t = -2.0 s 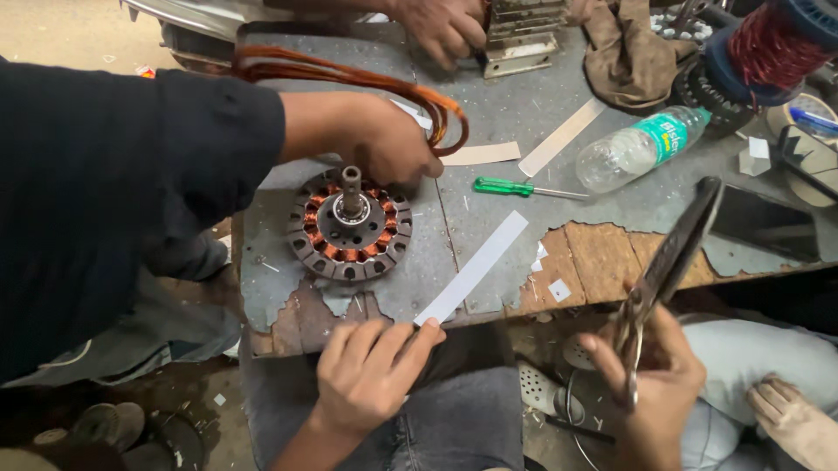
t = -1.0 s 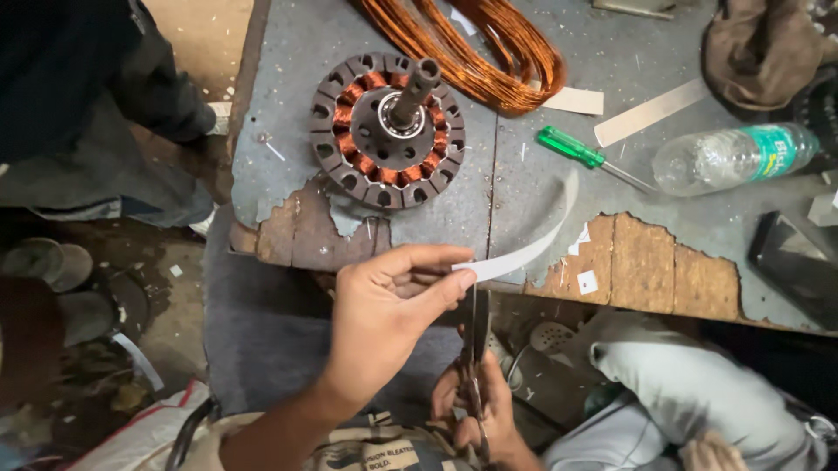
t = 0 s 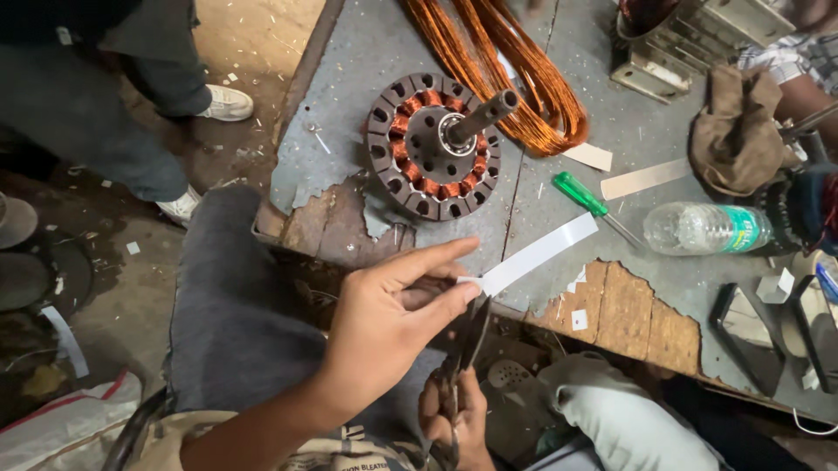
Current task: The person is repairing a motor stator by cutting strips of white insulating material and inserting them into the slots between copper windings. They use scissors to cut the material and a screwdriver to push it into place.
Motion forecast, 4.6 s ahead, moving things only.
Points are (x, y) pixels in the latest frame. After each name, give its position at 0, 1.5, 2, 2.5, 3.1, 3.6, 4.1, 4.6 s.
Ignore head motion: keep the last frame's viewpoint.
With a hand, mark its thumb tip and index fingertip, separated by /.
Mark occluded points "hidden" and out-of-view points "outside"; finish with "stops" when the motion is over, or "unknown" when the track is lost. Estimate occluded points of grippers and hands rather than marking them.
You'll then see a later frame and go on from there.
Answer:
large metal scissors: (460, 360) (589, 261) stops
copper-wound stator with shaft: (432, 147) (432, 147) (432, 147) (424, 156) (411, 232) (415, 271) (424, 272) (428, 270)
small white insulation piece: (469, 283) (417, 287) (414, 266) (446, 278) (484, 292) (440, 301) (451, 302) (452, 301)
left hand: (466, 294)/(470, 245) (402, 289)/(410, 264) (391, 263)/(393, 236) (408, 98)/(392, 49) (406, 267)/(408, 184) (409, 304)/(418, 242) (426, 309)/(432, 250) (433, 299)/(444, 246)
right hand: (434, 429)/(440, 367) (609, 326)/(605, 259) (434, 272)/(438, 257) (427, 236)/(433, 220) (489, 297)/(520, 284) (435, 311)/(445, 308) (452, 301)/(467, 301) (451, 321)/(455, 305)

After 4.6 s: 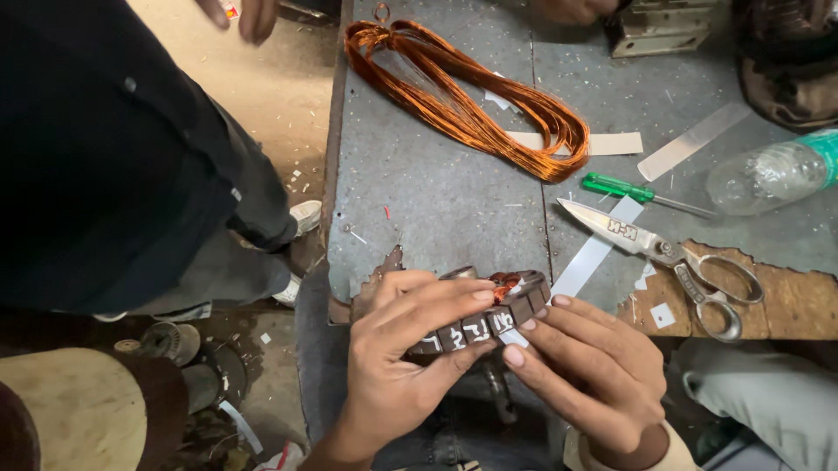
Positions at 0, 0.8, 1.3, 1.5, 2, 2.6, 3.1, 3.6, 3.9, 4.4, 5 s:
copper-wound stator with shaft: (479, 318) (481, 318) (478, 319) (481, 331) (475, 329) (475, 318) (484, 345) (484, 348) (486, 347) (475, 323) (479, 299)
left hand: (494, 343)/(483, 295) (492, 342)/(483, 296) (485, 344)/(480, 299) (493, 360)/(484, 308) (489, 359)/(477, 307) (496, 352)/(477, 286) (388, 137)/(405, 118) (333, 116)/(347, 163) (335, 117)/(339, 165) (327, 136)/(336, 182) (385, 189)/(377, 198)
right hand: (519, 357)/(516, 343) (525, 361)/(511, 335) (516, 361)/(509, 336) (535, 384)/(519, 348) (525, 389)/(519, 345) (502, 335)/(545, 288) (517, 356)/(540, 337) (510, 361)/(541, 348) (529, 353)/(541, 345) (512, 315)/(537, 279) (529, 304)/(529, 300)

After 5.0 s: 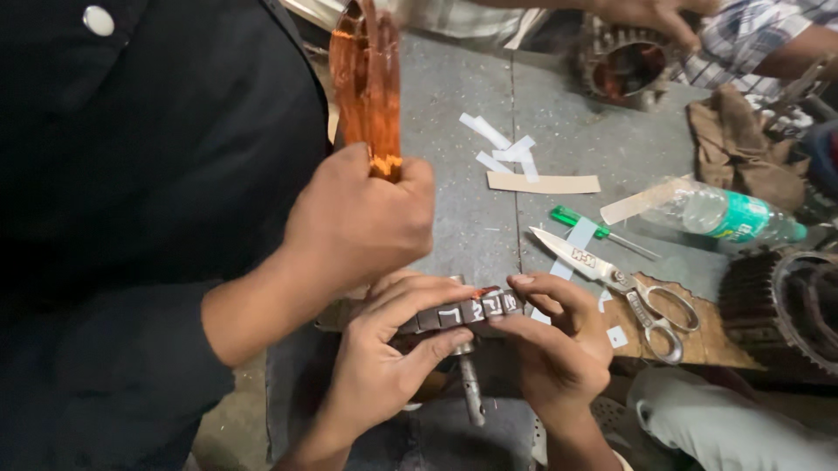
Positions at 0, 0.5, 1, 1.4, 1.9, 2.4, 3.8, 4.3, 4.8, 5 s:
large metal scissors: (618, 279) (618, 279) (618, 279) (618, 279) (618, 279) (618, 279) (650, 386) (541, 447) (531, 411) (534, 409)
copper-wound stator with shaft: (458, 311) (459, 316) (457, 311) (455, 308) (457, 310) (452, 283) (450, 249) stops
long white insulation strip: (567, 260) (567, 260) (567, 260) (567, 260) (567, 260) (567, 260) (570, 295) (577, 310) (584, 324) (588, 322)
left hand: (382, 207)/(375, 213) (477, 343)/(471, 294) (464, 334)/(458, 292) (446, 332)/(447, 326) (451, 328)/(451, 317) (442, 293)/(436, 280) (532, 365)/(547, 342) (503, 351)/(500, 333) (534, 337)/(529, 304) (535, 337)/(530, 307)
right hand: (502, 318)/(502, 313) (497, 327)/(500, 325) (492, 324)/(496, 315) (499, 319)/(496, 316) (506, 325)/(497, 320) (504, 312)/(500, 294) (637, 432)/(674, 381) outside/(535, 410) outside/(524, 391) (510, 462)/(523, 395)

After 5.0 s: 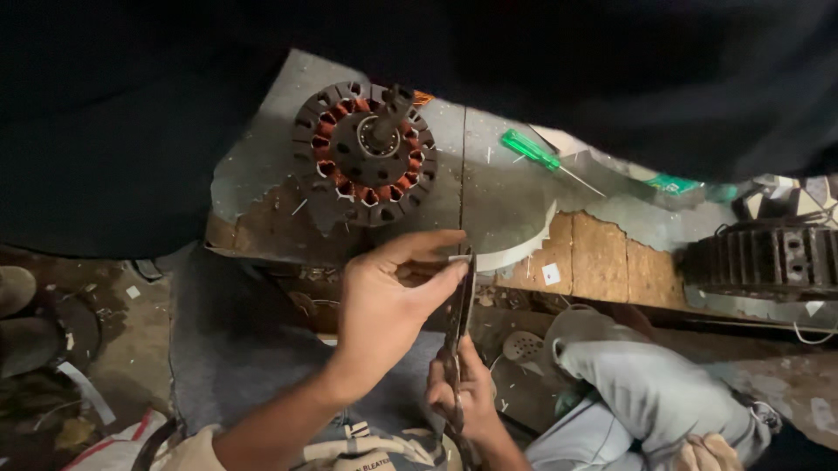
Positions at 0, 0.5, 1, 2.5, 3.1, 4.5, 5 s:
large metal scissors: (456, 340) (470, 332) (454, 345) (559, 270) (556, 217) stops
copper-wound stator with shaft: (364, 153) (364, 153) (364, 153) (364, 153) hidden (370, 233) (358, 242)
long white insulation strip: (516, 251) (507, 220) hidden (487, 219) stops
small white insulation piece: hidden hidden hidden (460, 276) (386, 281) (445, 271) (396, 277)
left hand: (459, 268)/(458, 235) (456, 261)/(466, 231) (452, 268)/(448, 269) (422, 290)/(430, 270) (370, 293)/(369, 267) (369, 263)/(359, 183) (356, 277)/(343, 208)
right hand: (427, 389)/(446, 327) (453, 393)/(450, 330) (424, 387)/(436, 338) (534, 328)/(581, 254) (491, 312)/(503, 279) (457, 278)/(482, 274) (390, 292)/(396, 288)

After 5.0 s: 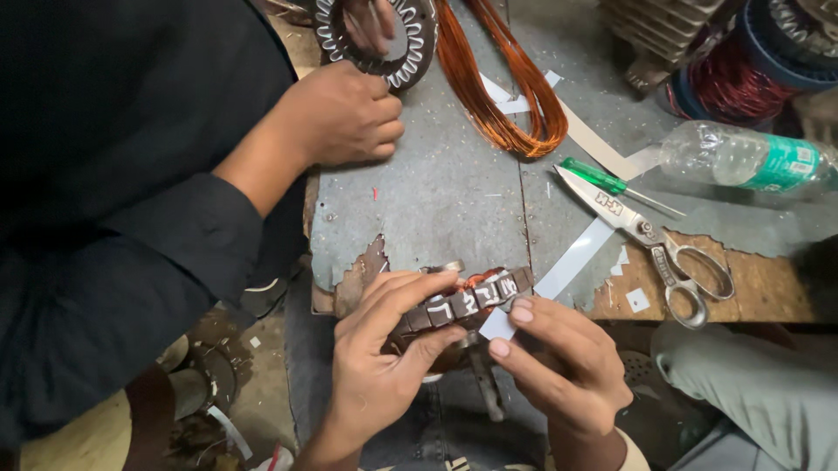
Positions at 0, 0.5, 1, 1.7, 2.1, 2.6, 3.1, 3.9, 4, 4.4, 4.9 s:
copper-wound stator with shaft: (462, 304) (474, 310) (480, 306) (484, 300) (485, 301) (486, 305) (486, 305) (488, 306) (487, 305) (456, 256) (428, 223)
small white insulation piece: (498, 326) (513, 332) (523, 326) (516, 318) (519, 319) (523, 328) (517, 320) (516, 323) (518, 323) (584, 300) (551, 300)
left hand: (463, 331)/(445, 274) (478, 345)/(464, 281) (485, 339)/(482, 283) (488, 332)/(483, 275) (492, 331)/(485, 277) (491, 333)/(485, 279) (487, 330)/(483, 279) (495, 338)/(490, 293) (497, 335)/(492, 292) (455, 270)/(437, 215) (419, 264)/(396, 241)
right hand: (494, 340)/(499, 338) (518, 329)/(526, 330) (526, 328)/(539, 326) (523, 342)/(515, 313) (525, 346)/(515, 312) (531, 355)/(513, 324) (521, 335)/(514, 313) (512, 344)/(515, 314) (513, 338)/(516, 316) (586, 306)/(615, 278) (562, 314)/(591, 285)

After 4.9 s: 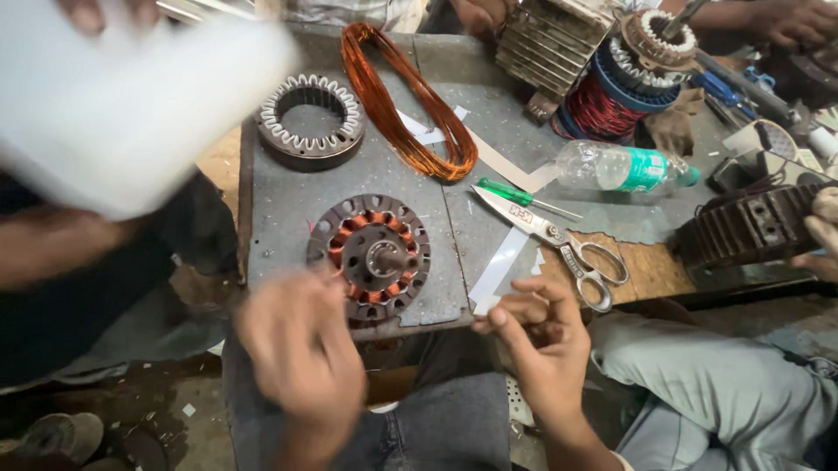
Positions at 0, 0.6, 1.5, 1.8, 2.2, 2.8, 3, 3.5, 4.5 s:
large metal scissors: (553, 233) (556, 235) (498, 389) (500, 388) (516, 376) (588, 270) (525, 327) (486, 394) (490, 397)
small white insulation piece: (486, 306) (458, 328) (457, 331) (455, 333) (457, 335) (441, 354) (443, 361) (444, 347) hidden
left hand: (359, 286)/(335, 266) (451, 336)/(451, 314) (459, 336)/(450, 302) (458, 337)/(448, 303) (459, 341)/(453, 302) (440, 367)/(440, 353) (434, 382)/(436, 362) (434, 341)/(437, 320) (438, 348)/(425, 326)
right hand: (498, 318)/(517, 287) (598, 287)/(586, 239) (494, 464)/(498, 378) (487, 448)/(499, 381) (505, 427)/(508, 380) (564, 307)/(579, 256) (508, 380)/(522, 325) (486, 456)/(484, 375) (475, 450)/(488, 387)

